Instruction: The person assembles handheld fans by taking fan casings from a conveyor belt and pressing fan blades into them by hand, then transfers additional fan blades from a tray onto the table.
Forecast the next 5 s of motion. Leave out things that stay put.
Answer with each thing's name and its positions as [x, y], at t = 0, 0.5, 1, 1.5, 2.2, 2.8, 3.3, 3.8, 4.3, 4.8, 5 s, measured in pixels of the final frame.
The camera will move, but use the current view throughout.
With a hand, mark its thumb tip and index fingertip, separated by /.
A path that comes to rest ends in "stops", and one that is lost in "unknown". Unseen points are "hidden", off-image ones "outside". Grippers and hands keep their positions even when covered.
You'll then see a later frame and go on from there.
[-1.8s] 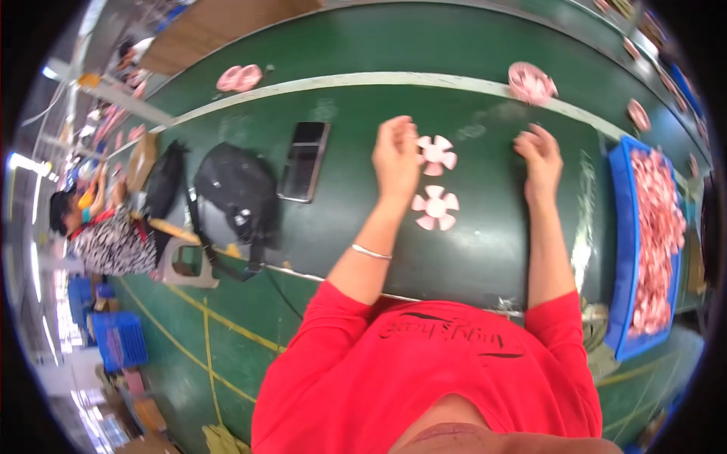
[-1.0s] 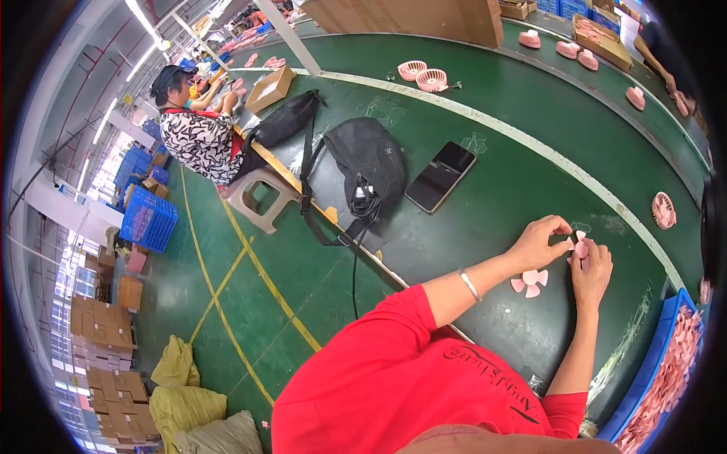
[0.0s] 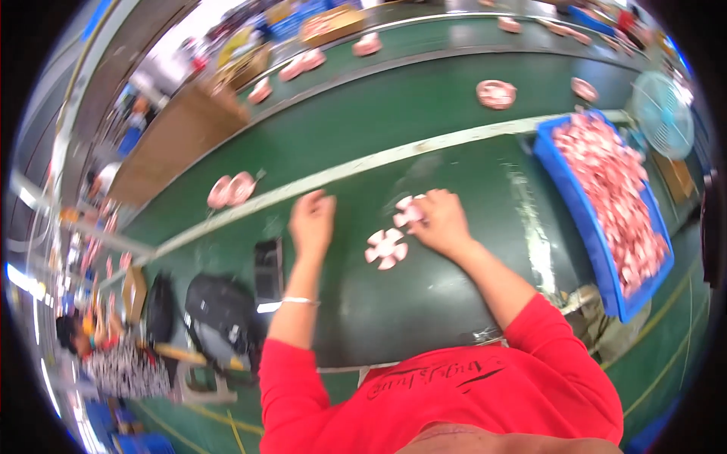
pink five-blade fan propeller: [411, 212] [406, 211] [411, 207] [391, 223] [397, 237] [393, 245] [410, 182] [425, 118] [436, 62] stops
pink five-blade fan propeller: [386, 247] [386, 247] [386, 247] [386, 247] [386, 247] [386, 247] [386, 247] [362, 191] [409, 188] [407, 206] [405, 208]
round pink fan casing: [240, 188] [240, 192] [261, 178] [370, 220] [397, 237] [393, 247] [432, 69] stops
round pink fan casing: [220, 193] [220, 193] [220, 193] [220, 193] [220, 193] [220, 193] [220, 193] [220, 193] [331, 140] [342, 142] [342, 172]
left hand: [312, 209]/[304, 201] [231, 194]/[239, 213] [247, 188]/[251, 188] [337, 217]/[344, 210] [381, 232]/[372, 220] [382, 239]/[373, 228] [332, 222]/[322, 213] [352, 186]/[348, 177] [329, 152]/[326, 160] [324, 155]/[322, 160] [320, 174]/[320, 173]
right hand: [406, 227]/[406, 211] [403, 227]/[404, 213] [403, 226]/[404, 212] [390, 235]/[392, 213] [386, 243]/[394, 209] [380, 253]/[398, 232] [402, 216]/[410, 189] [394, 229]/[394, 203] [403, 218]/[403, 193] [406, 221]/[403, 204] [407, 221]/[404, 204]

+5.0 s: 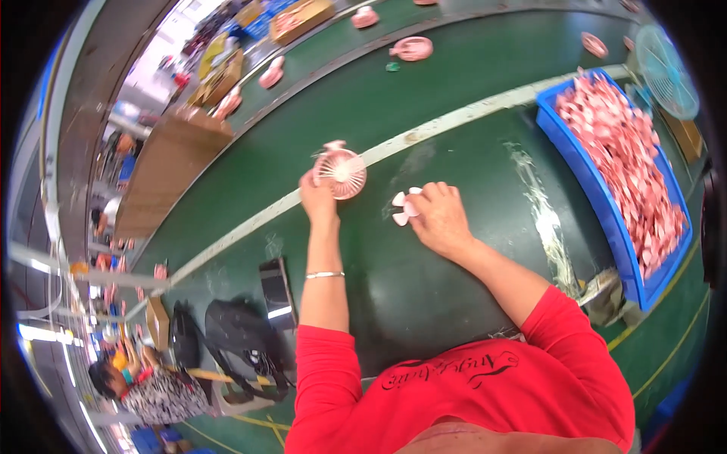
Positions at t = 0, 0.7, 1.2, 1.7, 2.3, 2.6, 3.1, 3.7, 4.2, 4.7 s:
pink five-blade fan propeller: [409, 207] [406, 226] [400, 230] [394, 242] [402, 144] [404, 98] hidden hidden hidden hidden
round pink fan casing: [340, 173] [417, 211] [406, 222] [398, 231] [391, 78] stops
bunch of pink fan propellers: hidden hidden hidden hidden hidden hidden hidden [659, 240] [657, 229] [656, 218]
left hand: [321, 175]/[320, 173] [394, 218]/[390, 212] [397, 231]/[387, 219] [398, 238]/[386, 224] [370, 224]/[361, 215] [369, 221]/[363, 214] [386, 217]/[385, 211] [639, 273]/[649, 213] [642, 259]/[637, 204] [650, 241]/[634, 176]
right hand: [414, 216]/[409, 200] [407, 236]/[397, 220] [399, 246]/[403, 206] [394, 252]/[402, 218] [413, 197]/[419, 163] [402, 219]/[398, 206] [649, 207]/[671, 182] [660, 193]/[665, 207] [654, 190]/[660, 196] [653, 186]/[647, 191]

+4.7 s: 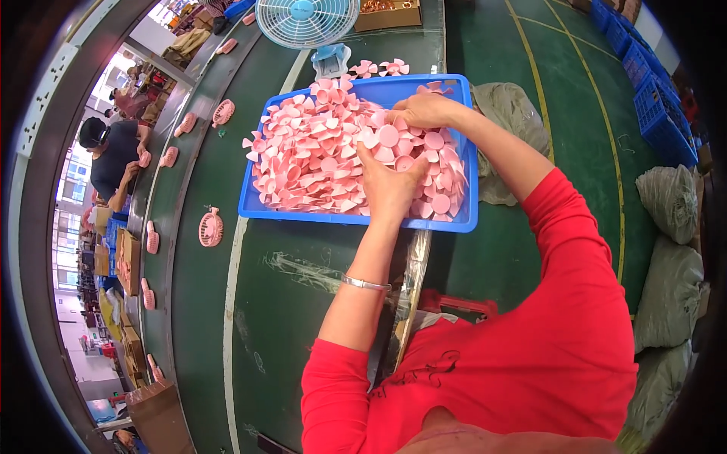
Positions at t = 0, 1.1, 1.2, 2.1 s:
bunch of pink fan propellers: [403, 143] [278, 347] [280, 356] [295, 375]
left hand: [425, 160]/[356, 142] [312, 339]/[246, 331] [313, 351]/[251, 344] [268, 395]/[238, 381]
right hand: [380, 118]/[396, 115] [259, 314]/[258, 283] [263, 328]/[260, 298] [303, 225]/[278, 190]

